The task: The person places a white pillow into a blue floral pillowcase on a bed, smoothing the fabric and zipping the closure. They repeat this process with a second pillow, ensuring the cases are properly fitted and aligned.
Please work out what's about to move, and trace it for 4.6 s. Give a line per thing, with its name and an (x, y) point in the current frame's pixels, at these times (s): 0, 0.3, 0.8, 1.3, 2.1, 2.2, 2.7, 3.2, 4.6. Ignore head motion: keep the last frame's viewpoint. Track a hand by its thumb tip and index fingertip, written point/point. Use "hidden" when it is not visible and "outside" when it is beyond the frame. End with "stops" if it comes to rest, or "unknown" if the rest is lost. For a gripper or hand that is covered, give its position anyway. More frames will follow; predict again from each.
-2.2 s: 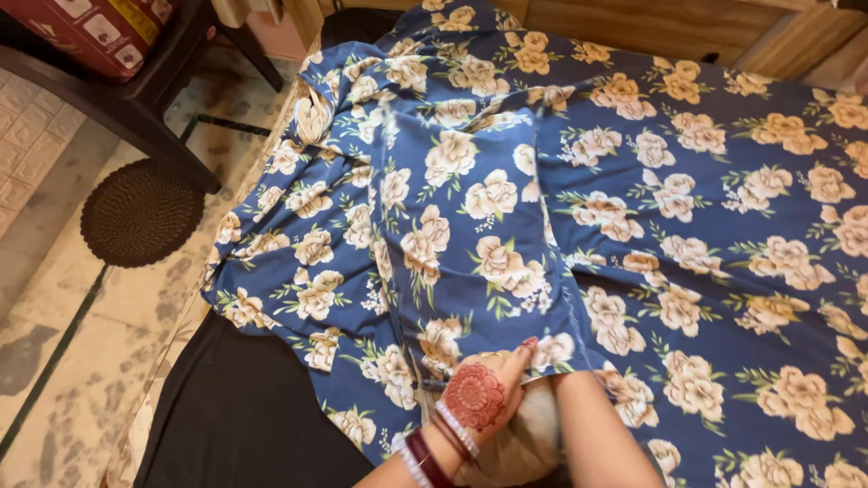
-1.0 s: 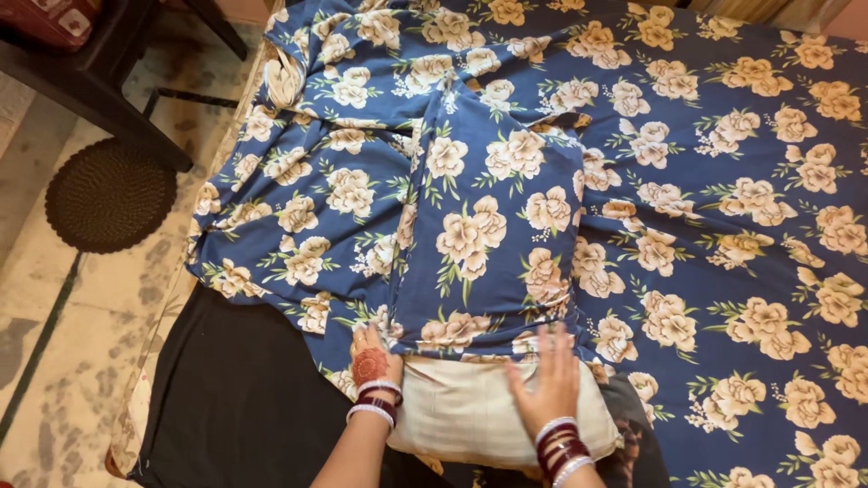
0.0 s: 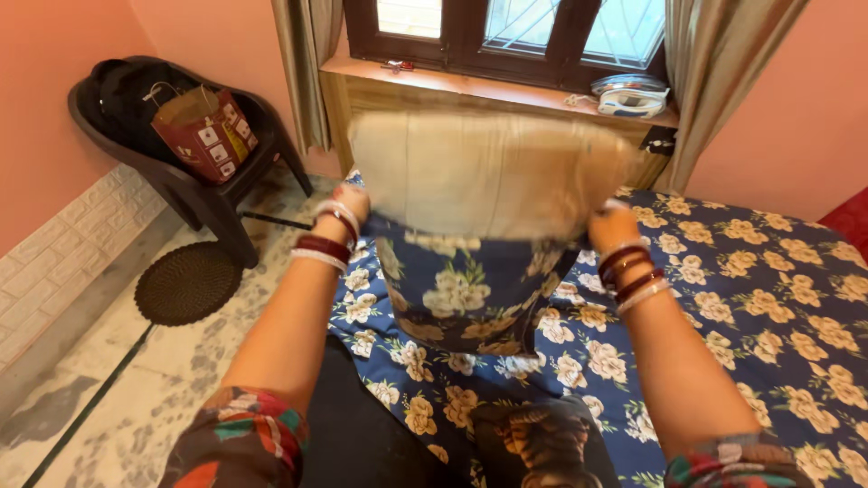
white pillow: (486, 183) (491, 191) (481, 284) (483, 272) (510, 280) (523, 276) (430, 249) (435, 216) (402, 281)
blue floral pillowcase: (468, 287) (469, 313) (469, 354) (466, 351) (418, 330) (418, 329) (389, 299) (372, 290) (483, 333)
left hand: (365, 192)/(367, 193) (366, 209)/(362, 212) (380, 281)/(380, 273) (439, 300)/(436, 285) (414, 235)/(411, 242) (426, 237)/(420, 245) (365, 205)/(367, 210) (358, 179)/(363, 191) (483, 285)/(508, 267)
right hand: (593, 209)/(590, 207) (595, 239)/(600, 229) (585, 278)/(589, 280) (477, 260)/(496, 202) (442, 284)/(435, 257) (441, 271)/(438, 252) (414, 237)/(417, 211) (452, 283)/(450, 259) (514, 272)/(519, 275)

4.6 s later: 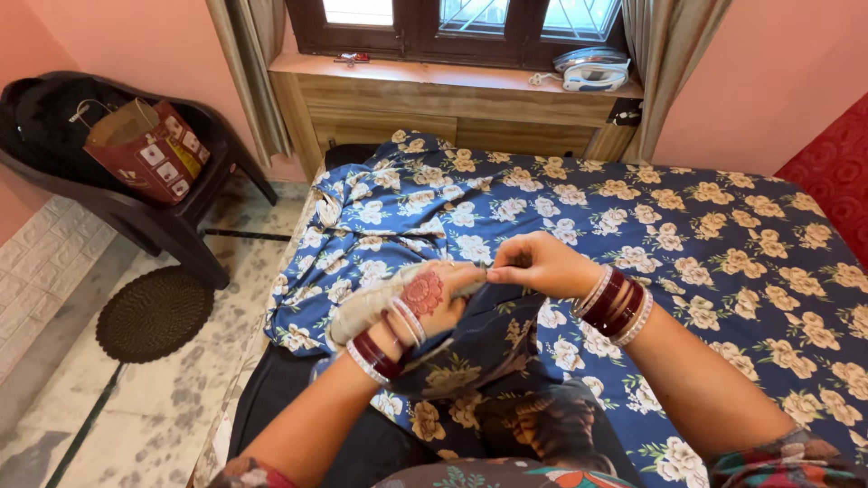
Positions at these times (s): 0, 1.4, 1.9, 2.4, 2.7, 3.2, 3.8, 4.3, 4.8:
white pillow: (380, 301) (451, 274) (455, 272) (441, 273) (434, 295) (529, 300) (476, 281) (481, 312) (474, 296)
blue floral pillowcase: (468, 346) (465, 325) (472, 324) (472, 318) (486, 328) (490, 347) (472, 326) (477, 359) (481, 332)
left hand: (463, 296)/(487, 275) (428, 299)/(418, 309) (412, 316)/(408, 329) (398, 318)/(387, 310) (410, 330)/(410, 313) (406, 345)/(393, 337) (425, 319)/(404, 322) (470, 332)/(442, 339) (440, 296)/(419, 279)
right hand: (494, 280)/(499, 281) (511, 249)/(511, 254) (516, 251)/(517, 257) (519, 250)/(524, 259) (439, 290)/(427, 280) (431, 372)/(442, 346) (513, 309)/(518, 287) (510, 331)/(510, 326) (530, 292)/(539, 280)

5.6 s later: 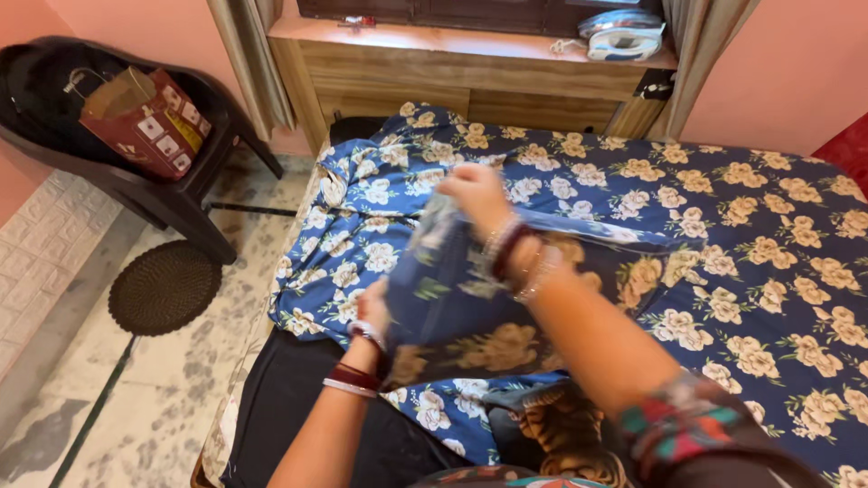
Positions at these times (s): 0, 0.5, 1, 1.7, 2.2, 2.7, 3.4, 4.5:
blue floral pillowcase: (495, 298) (443, 301) (440, 307) (434, 280) (428, 280) (425, 268) (419, 284) (433, 279)
left hand: (392, 276)/(405, 279) (333, 367)/(305, 367) (450, 360)/(445, 324) (433, 294)/(425, 261) (444, 302)/(431, 272) (431, 265)/(415, 237) (430, 281)/(412, 253) (384, 310)/(367, 285)
right hand: (443, 180)/(444, 187) (507, 338)/(517, 329) (555, 344)/(571, 347) (466, 276)/(481, 252) (471, 279)/(486, 256) (454, 258)/(470, 234) (497, 224)/(503, 218) (471, 279)/(485, 252)

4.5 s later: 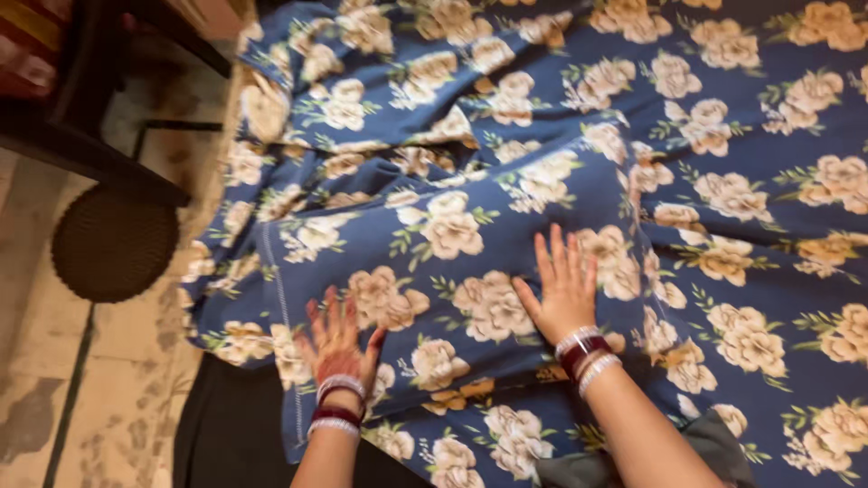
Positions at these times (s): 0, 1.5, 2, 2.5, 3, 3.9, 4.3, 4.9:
blue floral pillowcase: (454, 278) outside outside outside outside (416, 370) (405, 370) (413, 369)
left hand: (383, 329)/(351, 291) (113, 342)/(137, 279) unknown
right hand: (518, 277)/(543, 231) outside unknown

